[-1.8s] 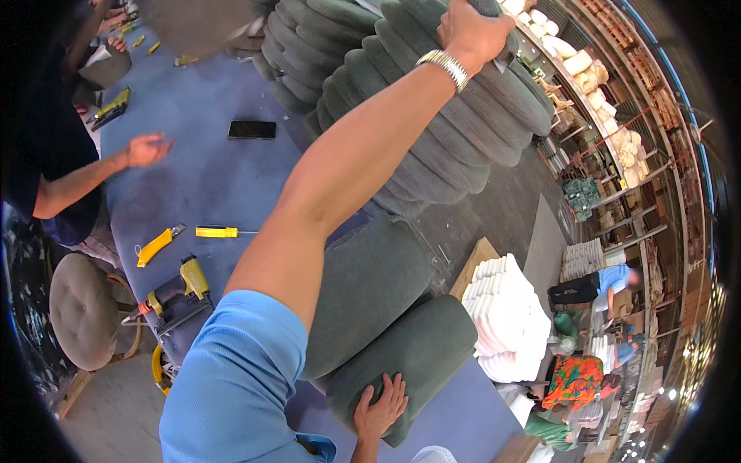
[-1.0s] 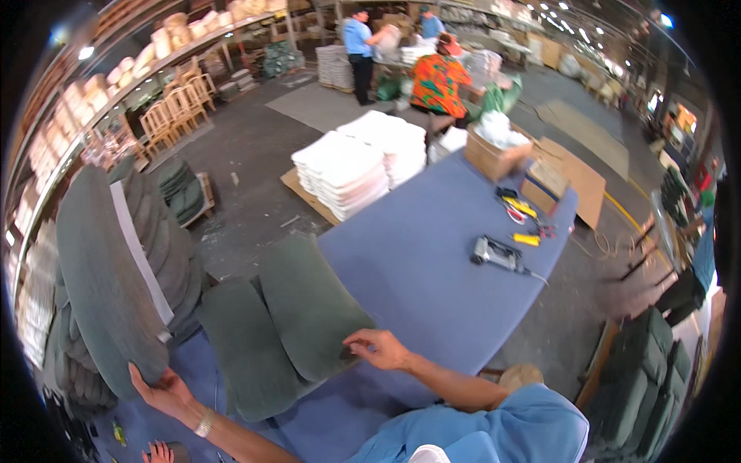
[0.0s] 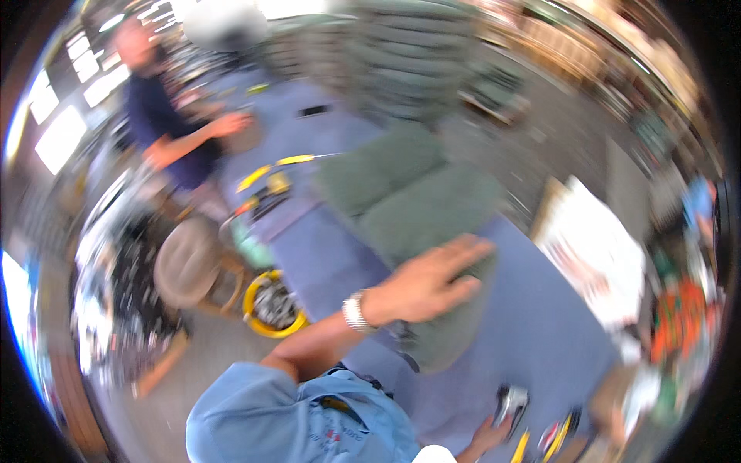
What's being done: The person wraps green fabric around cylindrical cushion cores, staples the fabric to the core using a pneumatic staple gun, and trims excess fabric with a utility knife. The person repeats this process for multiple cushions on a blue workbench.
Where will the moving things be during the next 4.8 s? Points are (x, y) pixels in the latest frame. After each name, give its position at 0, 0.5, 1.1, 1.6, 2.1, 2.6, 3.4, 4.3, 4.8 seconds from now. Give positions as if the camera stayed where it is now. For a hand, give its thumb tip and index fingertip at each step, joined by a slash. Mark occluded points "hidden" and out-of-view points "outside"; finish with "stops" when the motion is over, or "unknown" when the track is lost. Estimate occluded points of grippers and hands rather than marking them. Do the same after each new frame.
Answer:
green fabric-covered cushion: (446, 318) (512, 352) (537, 341) (533, 338) (536, 333) (472, 321) (419, 314) (443, 314) (423, 308)
left hand: (470, 289)/(482, 245) (568, 310)/(560, 329) (586, 274)/(562, 277) (518, 333)/(516, 304) (501, 355)/(501, 319) (453, 312)/(456, 280) (398, 290)/(403, 263) (426, 301)/(434, 269) (417, 213)/(430, 228)
right hand: (492, 419)/(511, 415) (515, 403)/(529, 399) (576, 367)/(601, 350) (586, 332)/(587, 321) (613, 328)/(589, 322) (525, 320)/(521, 319) (426, 306)/(440, 283) (465, 302)/(452, 293) (467, 316)/(458, 310)

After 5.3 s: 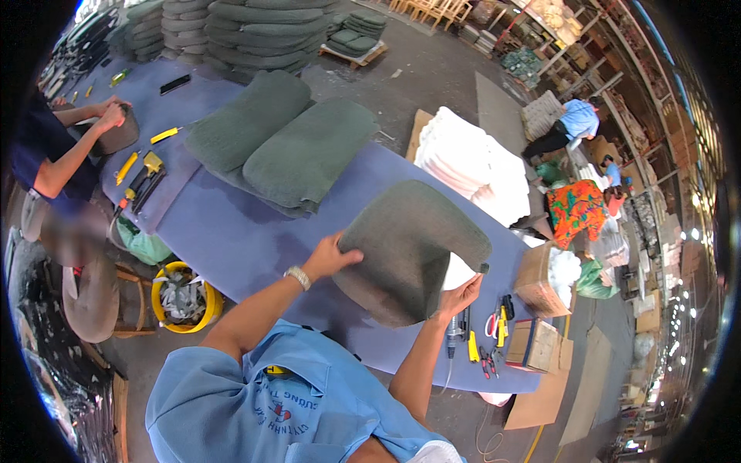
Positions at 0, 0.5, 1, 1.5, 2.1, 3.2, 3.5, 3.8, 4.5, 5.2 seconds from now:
green fabric-covered cushion: (411, 249) (410, 254) (328, 224) (330, 246) (404, 224) (428, 249) (433, 256) (365, 289) (384, 282) (388, 270)
left hand: (362, 258)/(355, 234) (349, 241)/(348, 195) (410, 218)/(400, 213) (392, 205)/(402, 170) (388, 254)/(373, 212) (399, 275)/(404, 242) (415, 244)/(425, 232) (396, 230)/(401, 240) (395, 207)/(397, 215) (396, 205)/(395, 209)
right hand: (478, 273)/(462, 271) (463, 286)/(455, 275) (456, 221)/(433, 202) (414, 181)/(386, 189) (470, 176)/(440, 181) (483, 202)/(458, 199) (508, 200)/(470, 195) (438, 226)/(428, 221) (417, 208)/(417, 207) (406, 206)/(396, 212)

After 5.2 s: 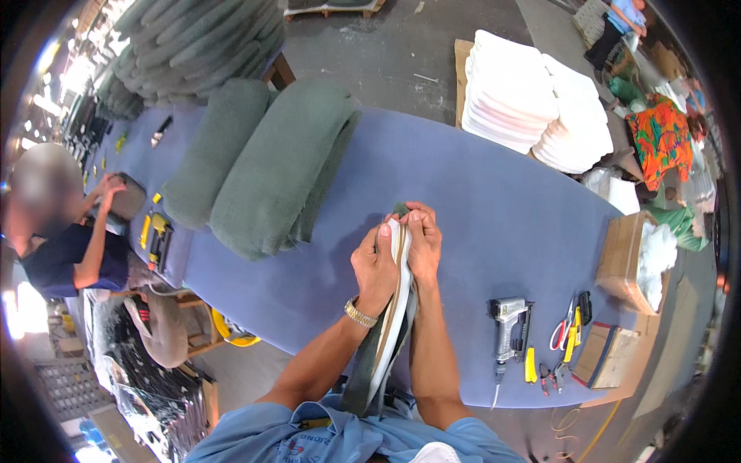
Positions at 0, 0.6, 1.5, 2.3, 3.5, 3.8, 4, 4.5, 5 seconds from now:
green fabric-covered cushion: (388, 315) (390, 301) (385, 296) (401, 297) (415, 297) (413, 296) (410, 294) (420, 307) (420, 313)
silver pneumatic staple gun: (509, 326) (509, 326) (509, 326) (509, 326) (480, 256) (479, 251) (479, 249) (478, 241) (465, 228)
left hand: (384, 225)/(395, 223) (386, 195)/(413, 201) (416, 183)/(418, 219) (428, 229)/(435, 206) (437, 247)/(438, 202) (436, 249)/(438, 202) (437, 249)/(438, 201) (449, 196)/(450, 223) (443, 189)/(445, 216)
right hand: (413, 212)/(400, 223) (413, 217)/(405, 221) (415, 223)/(409, 234) (438, 245)/(437, 251) (474, 274)/(467, 227) (474, 275)/(458, 221) (477, 274)/(452, 218) (477, 263)/(446, 215) (465, 250)/(439, 205)

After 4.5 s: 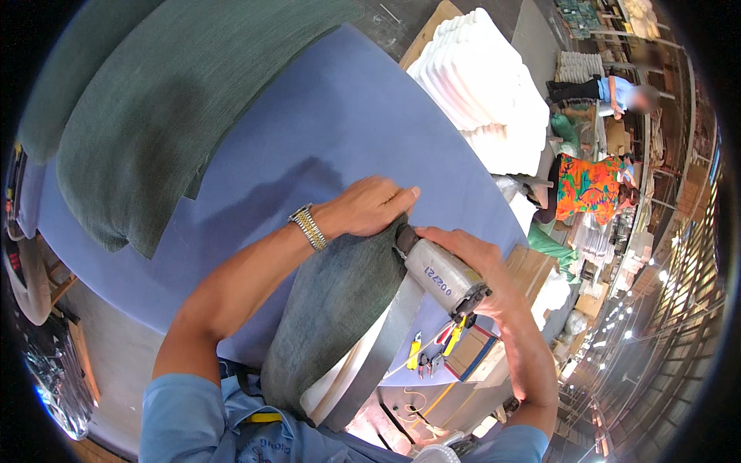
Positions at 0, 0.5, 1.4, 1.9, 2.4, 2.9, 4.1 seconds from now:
green fabric-covered cushion: (342, 318) (337, 320) outside outside (199, 407) (229, 290) outside
silver pneumatic staple gun: (442, 274) (433, 254) (365, 323) stops
left hand: (418, 195)/(397, 218) (412, 179)/(390, 205) outside outside outside/(161, 450) (162, 452)/(129, 418) outside/(264, 462)
right hand: (433, 297)/(420, 232) (428, 282)/(414, 213) (365, 303)/(374, 284) (395, 456)/(320, 388) (305, 383)/(291, 337) (353, 214)/(350, 214) outside

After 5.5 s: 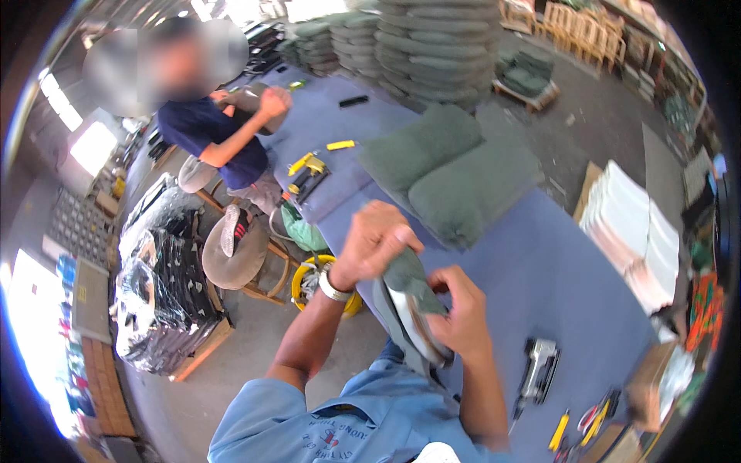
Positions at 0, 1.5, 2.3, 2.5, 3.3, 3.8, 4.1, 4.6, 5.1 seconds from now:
green fabric-covered cushion: (411, 301) (485, 318) (492, 348) (499, 350) (519, 336) (523, 334) (529, 320) (537, 317) (536, 322)
silver pneumatic staple gun: (537, 369) (537, 369) (537, 369) (537, 369) (537, 369) (537, 369) (537, 369) (535, 373) (588, 350)
left hand: (410, 232)/(412, 250) (423, 354)/(426, 322) (481, 370)/(494, 329) (539, 326)/(555, 292) (567, 305)/(572, 306) (561, 309)/(559, 317) (557, 304)/(554, 312) (555, 311)/(556, 313) (556, 323)/(557, 319)
right hand: (421, 297)/(431, 287) (550, 285)/(543, 288) (563, 312)/(553, 319) (561, 314)/(550, 323) (571, 308)/(561, 320) (541, 319)/(539, 332) (538, 316)/(536, 330) (511, 379)/(539, 366) (574, 350)/(588, 337)

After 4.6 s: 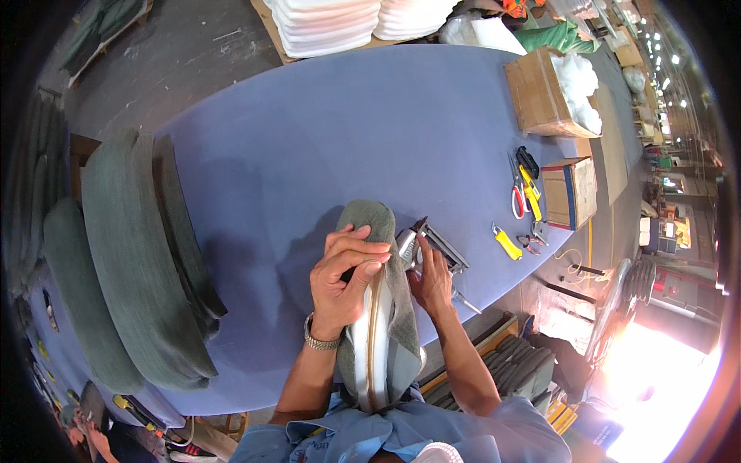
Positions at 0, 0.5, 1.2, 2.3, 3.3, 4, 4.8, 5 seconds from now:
green fabric-covered cushion: (373, 307) (379, 305) (374, 294) (371, 291) (370, 315) (340, 366) (376, 462) (346, 453)
silver pneumatic staple gun: (426, 249) (484, 258) (456, 261) (454, 257) (446, 243) (417, 240) (506, 417) (506, 417)
left hand: (381, 261)/(384, 257) (398, 263)/(394, 257) (398, 261)/(396, 257) (392, 178)/(403, 213) (382, 166)/(382, 186) (295, 337)/(227, 280) (396, 440)/outside (369, 439)/(302, 451)
right hand: (412, 275)/(421, 237) (461, 269)/(461, 222) (447, 285)/(426, 221) (436, 280)/(417, 212) (443, 254)/(449, 220) (412, 264)/(417, 244) outside/(376, 460) outside/(339, 446)

